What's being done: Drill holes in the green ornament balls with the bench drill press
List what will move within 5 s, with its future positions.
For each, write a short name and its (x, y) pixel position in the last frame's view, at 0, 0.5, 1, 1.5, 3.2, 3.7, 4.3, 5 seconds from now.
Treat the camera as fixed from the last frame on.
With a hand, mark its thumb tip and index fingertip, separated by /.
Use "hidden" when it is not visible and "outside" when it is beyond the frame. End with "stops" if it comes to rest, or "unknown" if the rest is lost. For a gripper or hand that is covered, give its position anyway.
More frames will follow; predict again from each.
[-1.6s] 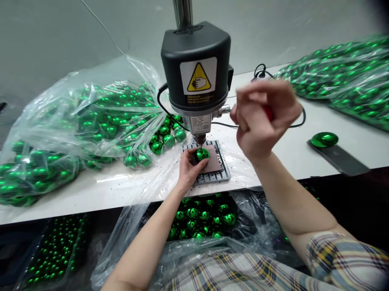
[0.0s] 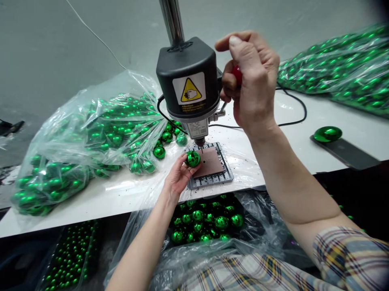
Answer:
drill press lever with red knob: (235, 79) (235, 79) (236, 78) (236, 78) (241, 89) (232, 81) stops
green ornament ball: (193, 159) (187, 166) (184, 165) (185, 163) hidden hidden hidden hidden
green ornament ball: (159, 152) (159, 152) (159, 152) (159, 152) (159, 152) (158, 153) (160, 147) (195, 153)
left hand: (187, 153)/(188, 153) (179, 153)/(188, 156) (174, 154)/(187, 152) (177, 156)/(183, 155) unknown
right hand: (229, 33)/(224, 53) (233, 35)/(224, 54) (233, 37)/(223, 54) (234, 39)/(223, 55) outside/(224, 39) (228, 52)/(222, 57) (229, 40)/(223, 56) (230, 34)/(225, 56)

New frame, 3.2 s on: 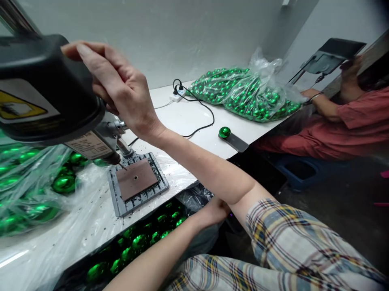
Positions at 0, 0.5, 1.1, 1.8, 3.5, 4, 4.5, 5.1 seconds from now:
drill press lever with red knob: (112, 109) (108, 99) (106, 99) (107, 99) (110, 141) (132, 145) (123, 140) (108, 100)
green ornament ball: (64, 184) (59, 191) (58, 182) (121, 175) (134, 178) (133, 178) (134, 178) (136, 243)
right hand: outside/(66, 54) (90, 69)/(79, 73) (76, 56)/(79, 72) (68, 50)/(81, 72) (82, 119)/(137, 150) (122, 153)/(157, 161) (106, 132)/(148, 152) (63, 46)/(103, 95)

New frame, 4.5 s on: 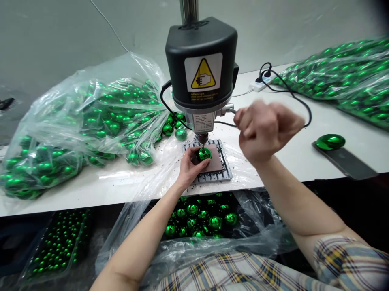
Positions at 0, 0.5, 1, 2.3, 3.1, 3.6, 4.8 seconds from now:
drill press lever with red knob: (244, 116) (252, 70) (252, 67) (254, 70) (254, 68) (255, 70) (242, 121)
green ornament ball: (204, 154) (197, 207) hidden hidden hidden hidden hidden
green ornament ball: (181, 133) (181, 133) (181, 132) (197, 152) (199, 154) (204, 154) (204, 154)
left hand: (210, 159)/(202, 149) (183, 145)/(183, 147) (185, 134)/(182, 129) (199, 151)/(195, 143) (203, 161)/(199, 147) (211, 161)/(205, 147) (210, 161)/(205, 148)
right hand: (249, 103)/(254, 134) (247, 7)/(251, 64) outside/(252, 64) outside/(256, 61) outside/(257, 60) outside/(257, 63) (243, 126)/(256, 145)

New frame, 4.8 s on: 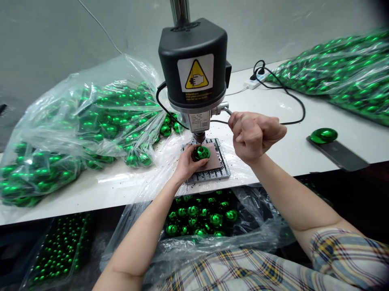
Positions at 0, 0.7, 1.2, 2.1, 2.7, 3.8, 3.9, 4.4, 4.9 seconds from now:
drill press lever with red knob: (237, 119) (243, 69) (244, 68) (242, 74) (241, 77) (249, 76) (248, 76) (241, 101) (237, 113)
green ornament ball: (202, 154) (203, 223) stops
green ornament ball: (165, 130) (165, 130) (161, 127) (199, 153) (199, 151) (201, 151) stops
left hand: (209, 160)/(203, 147) (179, 146)/(181, 148) (170, 129)/(164, 123) (203, 155)/(199, 146) (199, 151)/(195, 145) (205, 156)/(196, 148) (207, 158)/(199, 148) stops
right hand: (237, 124)/(252, 142) (233, 19)/(243, 66) outside/(244, 67) outside/(250, 62) (239, 2)/(249, 62) unknown

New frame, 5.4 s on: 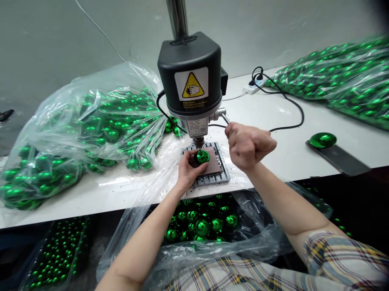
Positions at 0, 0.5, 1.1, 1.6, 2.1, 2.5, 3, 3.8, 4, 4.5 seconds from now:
drill press lever with red knob: (231, 125) (237, 79) (237, 76) (237, 81) (239, 82) (238, 83) (237, 84) (235, 107) (236, 112) (233, 123)
green ornament ball: (202, 158) (195, 213) hidden hidden hidden hidden hidden hidden hidden hidden
green ornament ball: hidden (162, 124) (167, 130) (176, 157) (185, 152) (198, 152) (201, 155) stops
left hand: (208, 161)/(199, 152) (189, 169)/(185, 171) (170, 127)/(165, 128) (171, 148)/(179, 150) (189, 152)/(180, 145) (200, 155)/(190, 147) (204, 162)/(197, 151) (209, 163)/(198, 152) stops
right hand: (235, 131)/(242, 150) (229, 12)/(237, 77) (231, 23)/(237, 78) (244, 2)/(238, 77) outside/(240, 74) outside/(244, 71) outside/(243, 73) (235, 61)/(244, 106) (237, 85)/(246, 123) (235, 133)/(246, 149)

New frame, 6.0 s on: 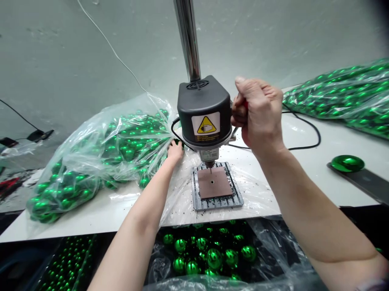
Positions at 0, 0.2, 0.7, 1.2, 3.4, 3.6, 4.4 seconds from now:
drill press lever with red knob: (242, 112) (242, 111) (243, 111) (245, 113) (244, 153) (245, 135) (246, 119)
green ornament ball: hidden (179, 148) (177, 159) (211, 183) (216, 186) (214, 186) (208, 263)
right hand: (233, 71)/(242, 103) (234, 69)/(242, 105) (236, 65)/(243, 104) (246, 50)/(244, 102) (246, 157)/(260, 175) (245, 106)/(256, 137) (242, 80)/(250, 116)

